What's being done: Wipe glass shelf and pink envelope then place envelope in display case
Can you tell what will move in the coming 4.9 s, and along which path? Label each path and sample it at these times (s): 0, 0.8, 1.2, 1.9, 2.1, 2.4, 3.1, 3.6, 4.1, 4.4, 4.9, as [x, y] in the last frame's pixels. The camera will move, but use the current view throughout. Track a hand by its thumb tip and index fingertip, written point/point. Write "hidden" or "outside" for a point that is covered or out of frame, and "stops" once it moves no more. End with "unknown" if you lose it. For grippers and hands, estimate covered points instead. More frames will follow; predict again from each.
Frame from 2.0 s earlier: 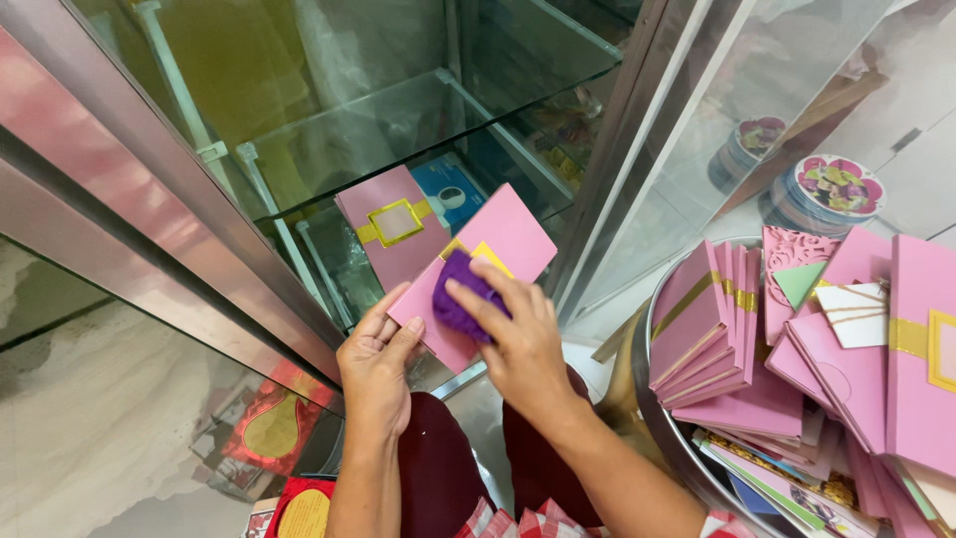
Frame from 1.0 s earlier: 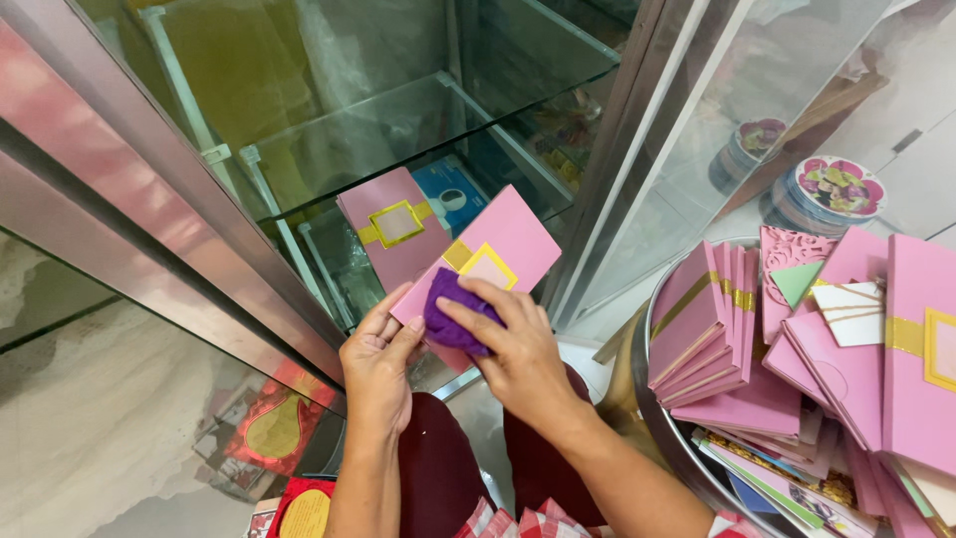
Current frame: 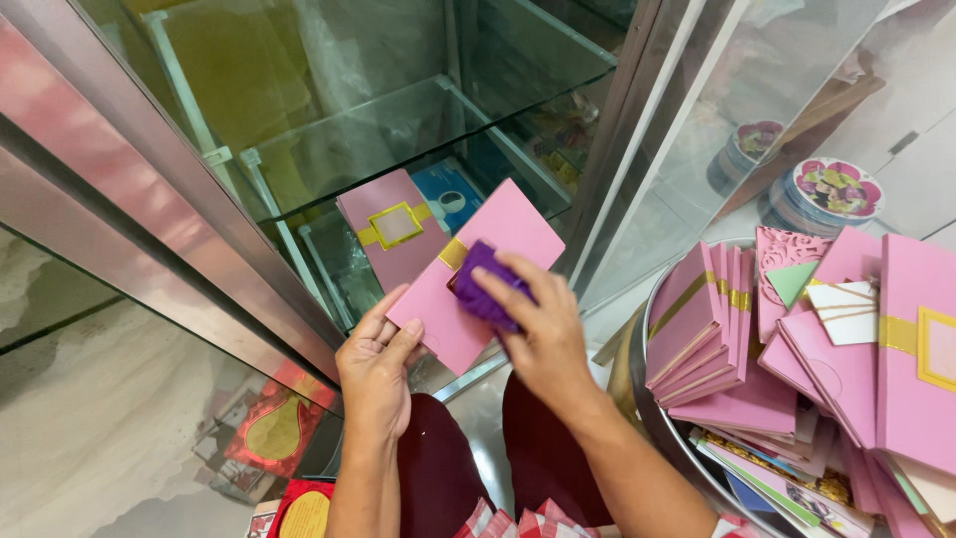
purple cloth: [488, 284] [483, 315] [505, 295] [481, 307] [480, 290] [521, 236] [511, 274] [462, 223] [464, 222] [472, 224] [465, 230]
pink envelope with gold band: [475, 275] [472, 267] [472, 269] [479, 277] [484, 281] [485, 288] [447, 246] [403, 233] [393, 232] stops
left hand: [416, 325]/[400, 293] [413, 319]/[396, 287] [414, 321]/[396, 288] [423, 323]/[407, 292] [428, 325]/[413, 292] [432, 325]/[416, 292] [422, 307]/[385, 276] [404, 284]/[370, 261] [401, 273]/[372, 259] [405, 271]/[364, 261] [408, 276]/[369, 269]
right hand: [493, 316]/[477, 273] [491, 343]/[468, 305] [506, 326]/[495, 282] [485, 337]/[467, 294] [479, 319]/[466, 274] [510, 263]/[512, 215] [501, 273]/[514, 228] [447, 209]/[461, 173] [451, 206]/[464, 174] [455, 210]/[471, 177] [452, 219]/[466, 185]

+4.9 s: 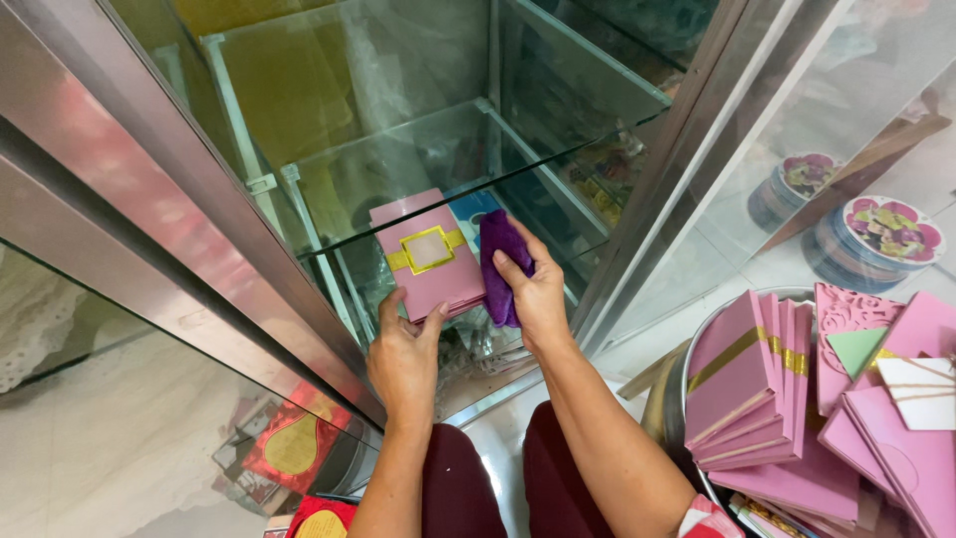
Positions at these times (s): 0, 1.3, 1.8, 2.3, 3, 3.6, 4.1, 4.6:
purple cloth: [502, 263] [517, 278] [560, 360] outside outside outside outside outside
left hand: [441, 306]/[402, 296] [445, 313]/[411, 302] [467, 318]/[442, 294] [670, 385]/[673, 362] outside/[954, 488] outside outside outside
right hand: [490, 251]/[506, 217] [505, 278]/[525, 233] [549, 384]/[567, 331] outside outside outside outside outside

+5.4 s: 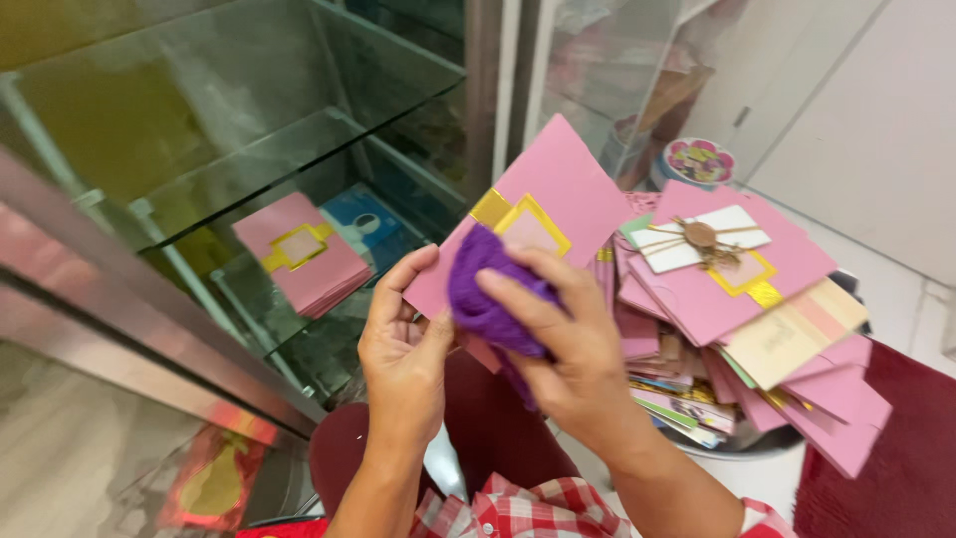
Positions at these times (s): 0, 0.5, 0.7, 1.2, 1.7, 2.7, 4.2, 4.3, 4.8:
purple cloth: [497, 299] [430, 226] [390, 244] [389, 229] [338, 303] [402, 244] [409, 236] [393, 256] [397, 274]
pink envelope with gold band: [523, 239] [383, 282] [373, 288] [366, 304] [370, 301] [375, 306] [380, 306] [375, 296] [370, 283]
left hand: [458, 302]/[430, 254] [338, 343]/[304, 293] [331, 344]/[301, 299] [331, 351]/[306, 313] [329, 347]/[310, 315] [331, 348]/[313, 316] [334, 347]/[318, 315] [330, 343]/[313, 312] [314, 335]/[295, 305]
right hand: [502, 329]/[500, 277] [429, 249]/[419, 199] [395, 275]/[375, 227] [387, 254]/[374, 208] [364, 329]/[316, 291] [401, 270]/[387, 226] [407, 263]/[396, 220] [401, 282]/[379, 238] [414, 301]/[380, 263]

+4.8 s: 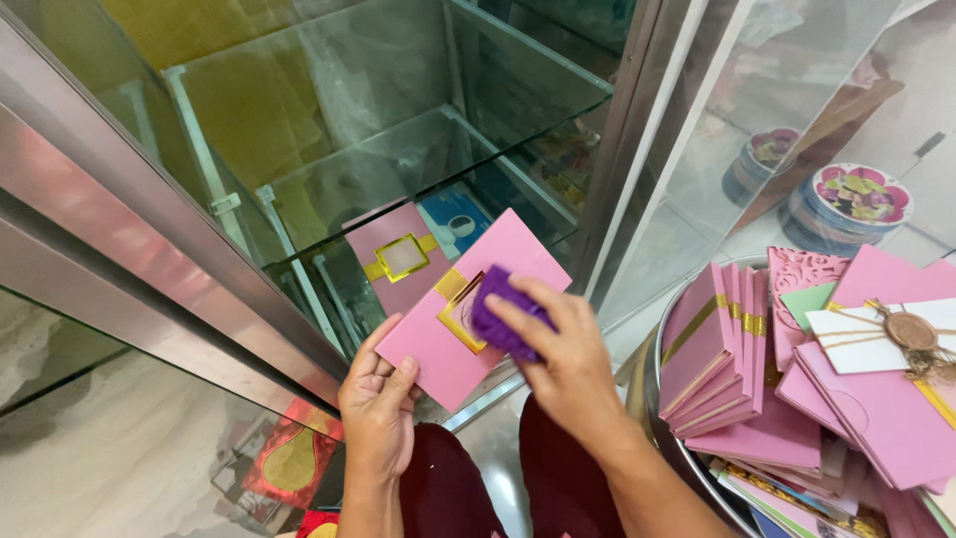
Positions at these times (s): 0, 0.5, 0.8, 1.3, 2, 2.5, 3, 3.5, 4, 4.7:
purple cloth: [508, 312] [475, 365] [507, 334] [504, 344] [494, 293] [487, 293] [481, 290] [475, 289] [478, 316] [466, 302]
pink envelope with gold band: [474, 309] [475, 299] [474, 301] [455, 294] [419, 273] [406, 261] [402, 262] [398, 262] [398, 261] [381, 253]
stack of pink envelopes: [400, 265] [400, 265] [400, 265] [400, 265] [400, 265] [400, 265] [400, 265] [400, 265] [400, 265] [382, 258]
left hand: [412, 359]/[396, 319] [419, 350]/[402, 314] [422, 353]/[404, 317] [410, 345]/[389, 317] [426, 325]/[385, 291] [422, 303]/[391, 278] [426, 311]/[393, 293] [417, 314]/[401, 293] [418, 319]/[401, 288] [426, 328]/[425, 324]
right hand: [520, 342]/[493, 301] [498, 393]/[456, 354] [519, 364]/[491, 324] [500, 368]/[491, 323] [480, 285]/[490, 243] [469, 287]/[480, 243] [467, 285]/[477, 243] [463, 276]/[475, 242] [466, 300]/[478, 270] [448, 288]/[456, 264]

